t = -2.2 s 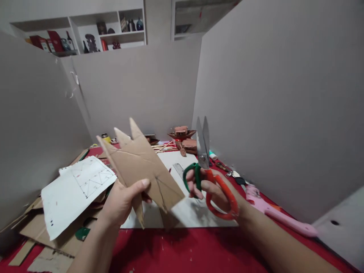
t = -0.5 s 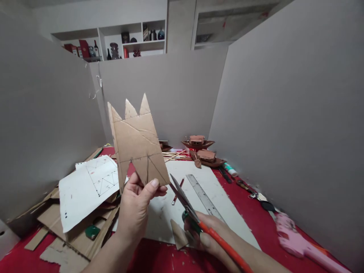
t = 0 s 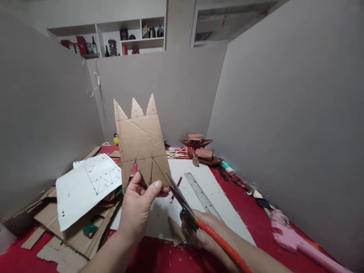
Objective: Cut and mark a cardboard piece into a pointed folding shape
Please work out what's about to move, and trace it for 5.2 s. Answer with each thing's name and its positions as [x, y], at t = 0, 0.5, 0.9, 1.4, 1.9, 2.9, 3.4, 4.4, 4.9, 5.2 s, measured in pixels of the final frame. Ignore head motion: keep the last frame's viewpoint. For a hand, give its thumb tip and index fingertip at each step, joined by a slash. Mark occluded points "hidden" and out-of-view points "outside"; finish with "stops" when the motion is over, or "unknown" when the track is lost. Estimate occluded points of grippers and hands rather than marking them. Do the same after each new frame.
pointed cardboard cutout: [143, 144] [145, 143] [145, 142] [146, 143] [146, 143] [142, 144] [148, 147] [155, 148] [155, 148] [144, 156]
left hand: [162, 180]/[156, 170] [165, 182]/[159, 174] [165, 182]/[159, 173] [166, 182]/[160, 173] [166, 181]/[162, 174] [158, 175]/[157, 170] [167, 182]/[165, 180] [173, 187]/[171, 185] [150, 169]/[148, 158] [151, 172]/[147, 162]
right hand: [195, 233]/[192, 238] [196, 231]/[194, 239] [196, 231]/[196, 240] [192, 232]/[185, 239] [192, 232]/[187, 242] [189, 234]/[193, 247] [189, 231]/[191, 246] [190, 232]/[195, 253] [192, 215]/[206, 237] [190, 227]/[205, 248]

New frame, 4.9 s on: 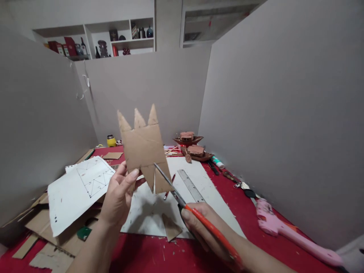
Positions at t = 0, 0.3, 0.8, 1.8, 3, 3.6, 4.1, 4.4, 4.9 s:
pointed cardboard cutout: [144, 149] [134, 157] [133, 156] [132, 157] [146, 165] [127, 158] [118, 157] [118, 156] [131, 161]
scissors with orange and green handles: [183, 203] [177, 211] [178, 211] [180, 217] [209, 196] [201, 198] [177, 210] stops
left hand: [139, 169]/[138, 158] [141, 171]/[138, 163] [140, 170]/[138, 167] [136, 173]/[136, 170] [159, 179]/[154, 176] [144, 172]/[140, 168] [137, 170]/[132, 166] [135, 169]/[131, 166] [144, 172]/[139, 168]
right hand: [181, 210]/[195, 230] [178, 221]/[194, 240] [181, 223]/[191, 237] [184, 225]/[195, 252] [187, 202]/[188, 204] [188, 207]/[190, 212] [172, 223]/[183, 234] stops

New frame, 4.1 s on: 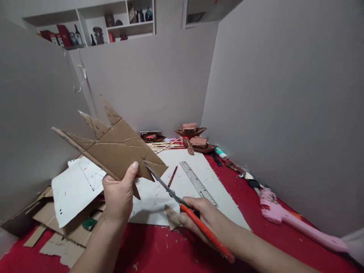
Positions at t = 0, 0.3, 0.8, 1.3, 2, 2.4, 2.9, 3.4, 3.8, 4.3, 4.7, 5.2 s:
pointed cardboard cutout: [118, 150] [117, 149] [131, 154] [130, 153] [130, 154] [134, 155] [132, 154] [119, 151] [146, 160] [136, 158] [132, 153] [156, 159]
triangular cardboard offcut: hidden hidden hidden hidden hidden hidden [167, 174] [153, 167] [179, 187] [184, 198] [174, 263] hidden
left hand: [138, 163]/[133, 159] [136, 162]/[132, 159] [145, 165]/[140, 161] [144, 164]/[136, 155] [144, 164]/[136, 156] [146, 165]/[140, 159] [146, 166]/[139, 160] [132, 160]/[127, 152] [158, 170]/[153, 166] [142, 167]/[142, 163] [140, 163]/[138, 159] [163, 170]/[159, 169]
right hand: [175, 214]/[186, 224] [174, 213]/[188, 225] [177, 213]/[188, 224] [177, 213]/[190, 228] [176, 213]/[190, 221] [175, 211]/[190, 217] [175, 212]/[192, 217] [179, 212]/[187, 212] [178, 202]/[174, 187] [183, 200]/[190, 220] [183, 271]/[168, 253] [191, 185]/[185, 189]

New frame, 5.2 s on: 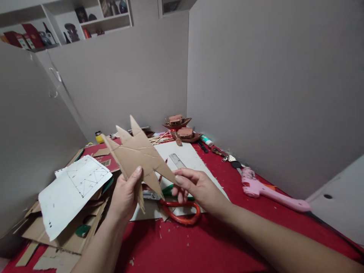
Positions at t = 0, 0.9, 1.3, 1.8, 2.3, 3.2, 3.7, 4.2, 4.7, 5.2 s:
pointed cardboard cutout: [138, 158] [150, 155] [150, 155] [146, 162] [125, 157] [123, 159] [129, 159] [131, 159] [156, 176] [161, 182]
scissors with orange and green handles: [163, 199] [163, 199] [163, 199] [163, 199] [163, 199] [190, 154] [194, 157] stops
red pencil: [163, 168] [163, 168] [163, 168] [163, 168] [163, 168] [163, 168] [163, 168] [164, 164] [165, 159] [166, 155]
left hand: [145, 168]/[144, 167] [155, 177]/[153, 177] [151, 173]/[148, 173] [159, 177]/[156, 171] [141, 169]/[135, 164] [134, 165]/[129, 161] [142, 168]/[137, 165] [139, 167]/[141, 167] [131, 178]/[139, 165] [136, 179]/[149, 168]
right hand: [172, 178]/[170, 183] [174, 173]/[177, 183] [172, 177]/[175, 188] [170, 181]/[173, 190] [170, 183]/[173, 186] [196, 162]/[198, 159] [179, 166]/[177, 165] unknown

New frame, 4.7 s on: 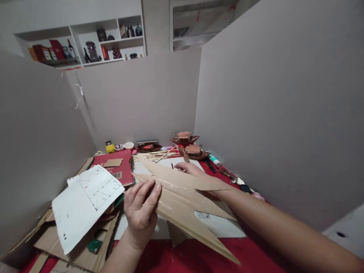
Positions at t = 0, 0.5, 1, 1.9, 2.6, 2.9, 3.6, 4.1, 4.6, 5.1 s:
pointed cardboard cutout: [176, 197] [180, 204] [191, 207] [167, 196] [161, 188] [161, 190] [168, 211] stops
triangular cardboard scrap: [177, 236] [177, 236] [177, 236] [177, 236] [165, 247] outside hidden hidden hidden hidden
left hand: [151, 197]/[161, 185] [155, 198]/[169, 189] [169, 205]/[179, 198] [155, 214]/[162, 206] [142, 204]/[150, 192] [144, 205]/[152, 196] [165, 230]/[168, 225] [161, 247]/[166, 235] [158, 243]/[166, 233] [161, 240]/[168, 232]

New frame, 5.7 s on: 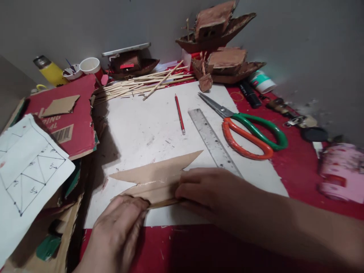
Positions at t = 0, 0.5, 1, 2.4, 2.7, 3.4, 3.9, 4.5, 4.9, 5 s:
pointed cardboard cutout: [159, 183] [163, 177] [161, 179] [157, 181] [157, 180] [159, 182] [171, 199] [169, 197] [180, 215] [179, 213]
left hand: [141, 214]/[154, 211] [144, 204]/[147, 208] [146, 201]/[142, 204] [158, 203]/[163, 207] [156, 207]/[160, 213] [158, 207]/[156, 221] [157, 237]/[169, 227] [143, 193]/[142, 181] [151, 208]/[146, 204] [151, 207]/[146, 203]
right hand: [180, 200]/[177, 206] [196, 184]/[198, 191] [194, 180]/[183, 174] [178, 196]/[178, 200] [177, 198]/[182, 203] [178, 198]/[185, 204] [185, 170]/[177, 162] [184, 185]/[177, 168] [193, 200]/[188, 182] [193, 197]/[185, 182]

